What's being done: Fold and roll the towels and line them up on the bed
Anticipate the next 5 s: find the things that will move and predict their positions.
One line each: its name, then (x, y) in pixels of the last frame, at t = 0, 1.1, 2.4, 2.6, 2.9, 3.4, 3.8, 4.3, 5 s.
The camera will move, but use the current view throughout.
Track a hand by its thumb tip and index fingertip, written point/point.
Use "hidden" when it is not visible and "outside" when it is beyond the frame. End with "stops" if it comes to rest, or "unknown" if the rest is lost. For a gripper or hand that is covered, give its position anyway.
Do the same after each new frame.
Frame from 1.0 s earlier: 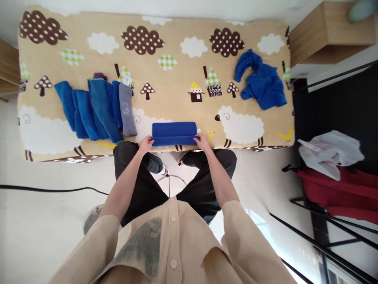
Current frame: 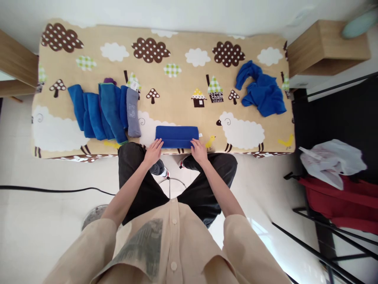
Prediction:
blue towel: (177, 136) (176, 139) (177, 138) (176, 137) (174, 138) (173, 138) (160, 130) (145, 127) (146, 127)
left hand: (160, 150)/(164, 142) (156, 146)/(160, 141) (163, 151)/(164, 138) (160, 147)/(159, 135) (164, 147)/(162, 146) (162, 133)/(160, 133) (153, 125)/(155, 120) (138, 125)/(141, 118) (138, 124)/(140, 117)
right hand: (193, 146)/(190, 141) (197, 146)/(192, 142) (187, 144)/(189, 136) (191, 140)/(194, 134) (194, 141)/(190, 131) (187, 142)/(186, 133) unknown

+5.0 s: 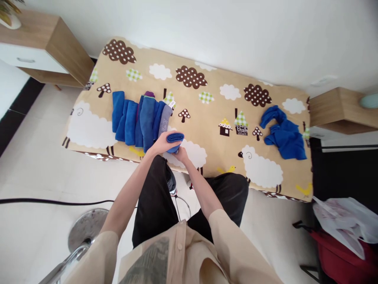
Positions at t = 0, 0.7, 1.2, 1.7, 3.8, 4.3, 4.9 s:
blue towel: (174, 141) (175, 140) (173, 126) stops
blue towel: (282, 137) (282, 137) (282, 137) (282, 137) hidden (249, 147) (218, 166)
left hand: (182, 143)/(183, 136) (180, 143)/(179, 128) (161, 167)/(162, 160) (179, 157)/(179, 152) (203, 158)/(204, 147) (205, 157)/(205, 150) (192, 196)/(189, 184)
right hand: (172, 153)/(174, 152) (171, 154)/(176, 144) (229, 170)/(232, 165) (244, 183)/(242, 178) unknown

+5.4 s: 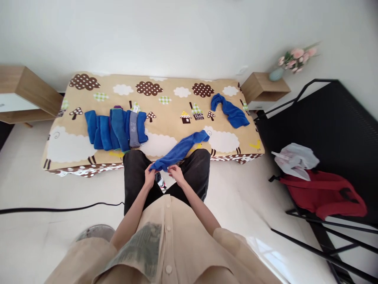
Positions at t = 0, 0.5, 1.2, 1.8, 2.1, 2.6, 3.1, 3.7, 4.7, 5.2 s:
blue towel: (180, 151) (176, 151) (180, 149) (181, 149) (181, 149) (183, 151) (172, 161) (134, 152) (200, 128) (197, 119)
left hand: (157, 166)/(157, 165) (152, 163)/(153, 164) (163, 171)/(163, 164) (163, 169)/(164, 170) (159, 166)/(161, 166) (171, 174)/(176, 174) (158, 157)/(164, 156) (72, 122)/(91, 122) (145, 107)/(143, 109) (147, 97)/(146, 99)
right hand: (168, 169)/(169, 168) (171, 165)/(175, 163) (163, 171)/(162, 167) (166, 169)/(162, 168) (165, 168)/(162, 167) (176, 160)/(172, 159) (173, 168)/(168, 165) (190, 154)/(187, 153) (254, 129)/(255, 130) (246, 115)/(246, 115)

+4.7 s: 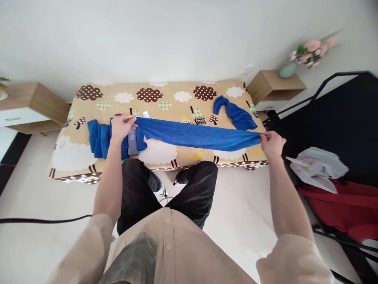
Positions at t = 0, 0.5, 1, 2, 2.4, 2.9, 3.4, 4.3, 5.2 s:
blue towel: (198, 136) (196, 126) (193, 125) (191, 141) (189, 141) (189, 141) (189, 141) (188, 145) (192, 140)
left hand: (137, 117)/(136, 119) (141, 106)/(141, 107) (151, 127)/(150, 129) (150, 158)/(154, 157) (164, 149)/(164, 150) (171, 150)/(170, 152) stops
right hand: (260, 136)/(261, 136) (251, 119)/(251, 119) (241, 134)/(242, 131) (233, 155)/(233, 153) (220, 147)/(218, 143) (219, 145)/(222, 140) (204, 139)/(205, 134) (225, 129)/(226, 128) (205, 129)/(211, 124)

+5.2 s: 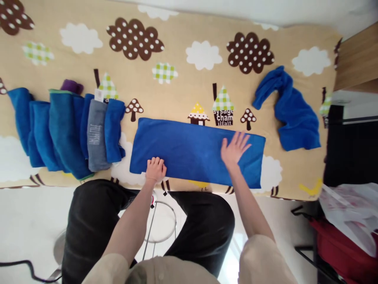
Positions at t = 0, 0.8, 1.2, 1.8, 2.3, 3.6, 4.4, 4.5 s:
left hand: (163, 164)/(163, 164) (162, 165)/(164, 163) (145, 160)/(141, 147) (158, 135)/(159, 123) (148, 146)/(144, 134) (135, 184)/(135, 177) (129, 221)/(126, 200) (130, 221)/(126, 200)
right hand: (227, 138)/(239, 130) (180, 166)/(188, 155) stops

